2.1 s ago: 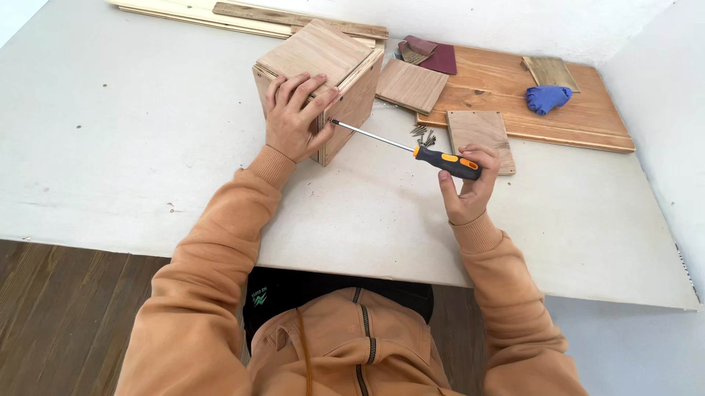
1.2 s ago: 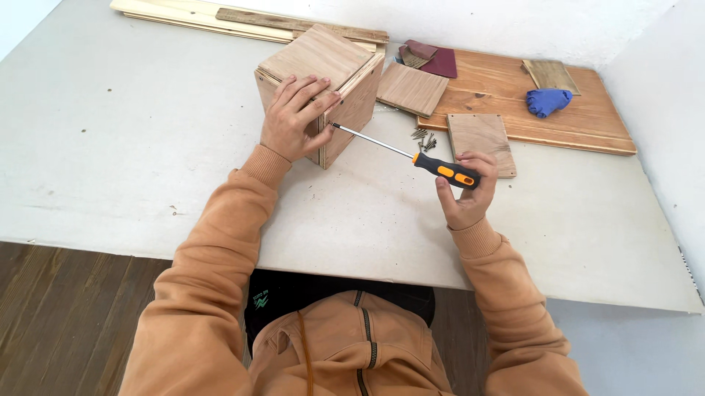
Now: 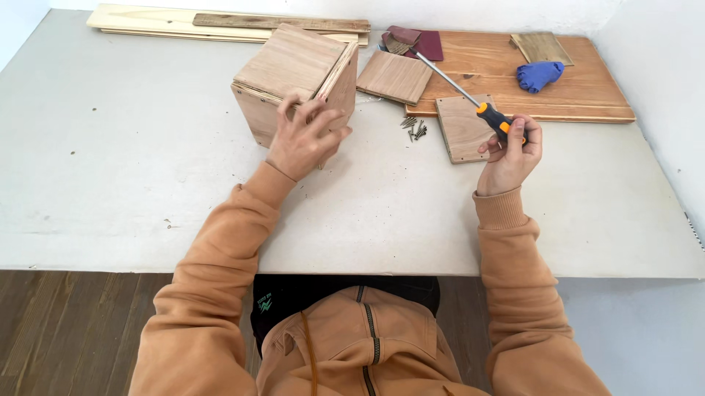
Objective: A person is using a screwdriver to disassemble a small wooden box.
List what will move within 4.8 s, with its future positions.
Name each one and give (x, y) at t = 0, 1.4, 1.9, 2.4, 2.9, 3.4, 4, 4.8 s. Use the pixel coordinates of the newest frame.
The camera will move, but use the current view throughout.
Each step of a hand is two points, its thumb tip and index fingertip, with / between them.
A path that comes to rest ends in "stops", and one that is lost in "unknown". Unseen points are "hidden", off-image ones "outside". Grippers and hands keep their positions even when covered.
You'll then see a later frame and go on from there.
screwdriver with black and orange handle: (473, 100) (444, 110) (418, 121) (396, 138) (393, 140) stops
small partly dismantled plywood box: (297, 90) (304, 106) (289, 101) (273, 99) stops
left hand: (341, 132)/(345, 131) (306, 131)/(272, 89) (326, 140)/(323, 113) (316, 132)/(306, 104) (315, 135)/(306, 110) (317, 130)/(317, 109) (311, 130)/(314, 109) (311, 130)/(311, 109)
right hand: (523, 119)/(516, 118) (494, 124)/(492, 132) (462, 127)/(478, 129) (436, 135)/(451, 137) (437, 134)/(448, 137) (438, 136)/(451, 140) (427, 150)/(450, 141) (441, 156)/(447, 137)

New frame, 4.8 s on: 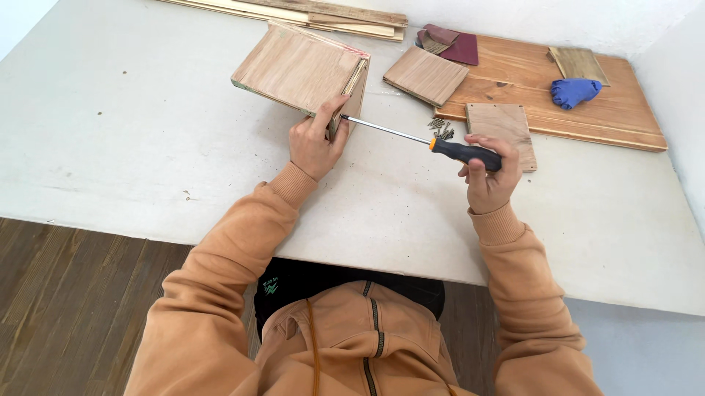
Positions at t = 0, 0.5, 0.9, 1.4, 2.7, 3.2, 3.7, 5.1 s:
right hand: (476, 160)/(483, 142) (479, 151)/(495, 127) (463, 157)/(485, 132) (463, 154)/(488, 129) (465, 160)/(485, 140) (453, 168)/(469, 151) (446, 165)/(473, 147) (443, 167)/(455, 151)

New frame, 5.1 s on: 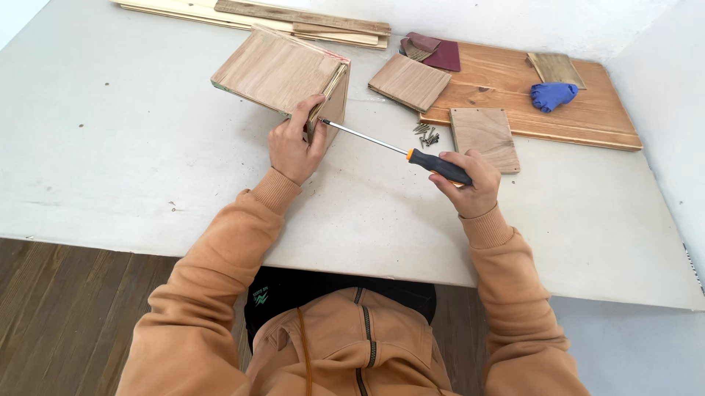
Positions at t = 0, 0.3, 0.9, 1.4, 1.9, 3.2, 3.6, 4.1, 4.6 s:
screwdriver with black and orange handle: (401, 151) (400, 151) (402, 154) (400, 156) (403, 151) (408, 147) (407, 148) (408, 150) (493, 93)
small dark screw: (321, 120) (321, 119) (321, 120) (322, 121) (323, 120) (328, 122) (327, 121) (330, 120) (384, 155)
left hand: (320, 122)/(324, 101) (320, 123)/(323, 102) (319, 122)/(323, 100) (319, 121)/(323, 101) (320, 120)/(323, 100) (321, 126)/(333, 110) (326, 118)/(328, 115) (327, 119)/(331, 115) (386, 161)/(392, 159)
right hand: (430, 171)/(440, 155) (435, 162)/(435, 164) (428, 171)/(441, 156) (423, 180)/(438, 162) (445, 171)/(458, 155) (443, 163)/(461, 153) (446, 164)/(463, 152) (449, 161)/(466, 146) (527, 130)/(522, 118)

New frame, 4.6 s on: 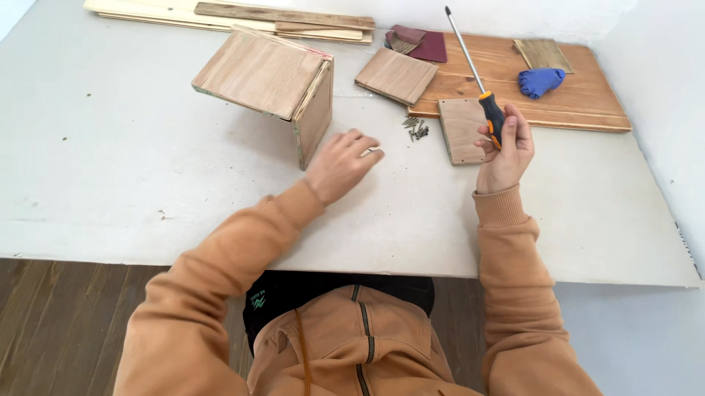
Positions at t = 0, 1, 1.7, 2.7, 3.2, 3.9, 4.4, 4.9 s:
screwdriver with black and orange handle: (478, 81) (412, 102) (403, 113) (396, 124) stops
small partly dismantled plywood box: (274, 89) (278, 91) (275, 99) (269, 102) stops
left hand: (375, 156)/(380, 154) (332, 76)/(330, 46) (330, 93)/(334, 74) (324, 94)/(329, 78) stops
right hand: (514, 118)/(508, 105) (444, 111)/(446, 107) (432, 125)/(437, 117) (424, 140)/(434, 126) (416, 145)/(444, 123) (419, 143)/(433, 133) (432, 137)/(426, 137) (426, 146)/(424, 139)

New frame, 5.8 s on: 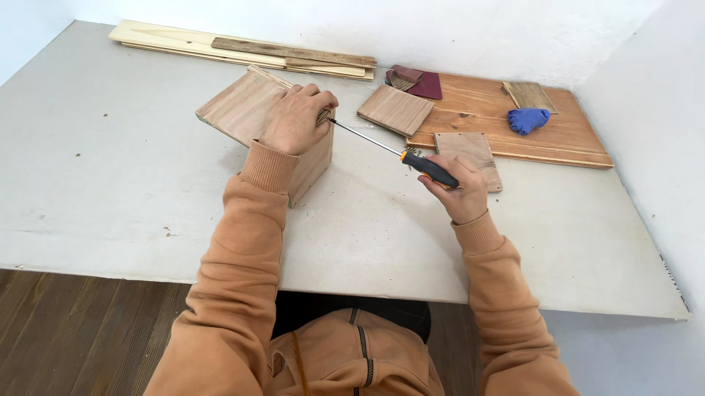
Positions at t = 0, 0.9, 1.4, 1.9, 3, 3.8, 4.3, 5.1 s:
screwdriver with black and orange handle: (397, 153) (397, 154) (399, 150) (398, 152) (401, 152) (463, 126) stops
left hand: (326, 124)/(332, 109) (327, 125)/(333, 110) (327, 124)/(333, 108) (328, 123)/(335, 109) (330, 121)/(337, 122) (324, 119)/(329, 125) (330, 118)/(336, 120) (410, 163)/(414, 158)
right hand: (421, 175)/(427, 155) (425, 172)/(425, 165) (423, 171)/(434, 152) (437, 161)/(435, 145) (436, 165)/(442, 153) (488, 147)/(493, 141) stops

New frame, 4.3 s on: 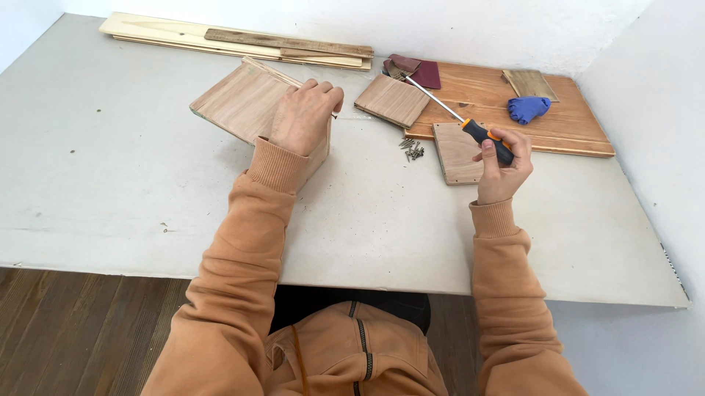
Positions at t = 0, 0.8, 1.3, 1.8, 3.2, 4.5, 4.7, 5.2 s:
screwdriver with black and orange handle: (459, 119) (460, 121) (398, 153) (398, 152) (392, 160) stops
left hand: (326, 111)/(332, 112) (409, 155)/(412, 149) (276, 169)/(301, 130) (293, 148)/(321, 126) (294, 140)/(314, 123) stops
right hand: (488, 137)/(492, 132) (490, 139)/(493, 134) (436, 160)/(434, 156) (437, 160)/(435, 157) (418, 178)/(427, 166) (422, 179)/(429, 163) (421, 178)/(426, 172) (425, 172)/(432, 180)

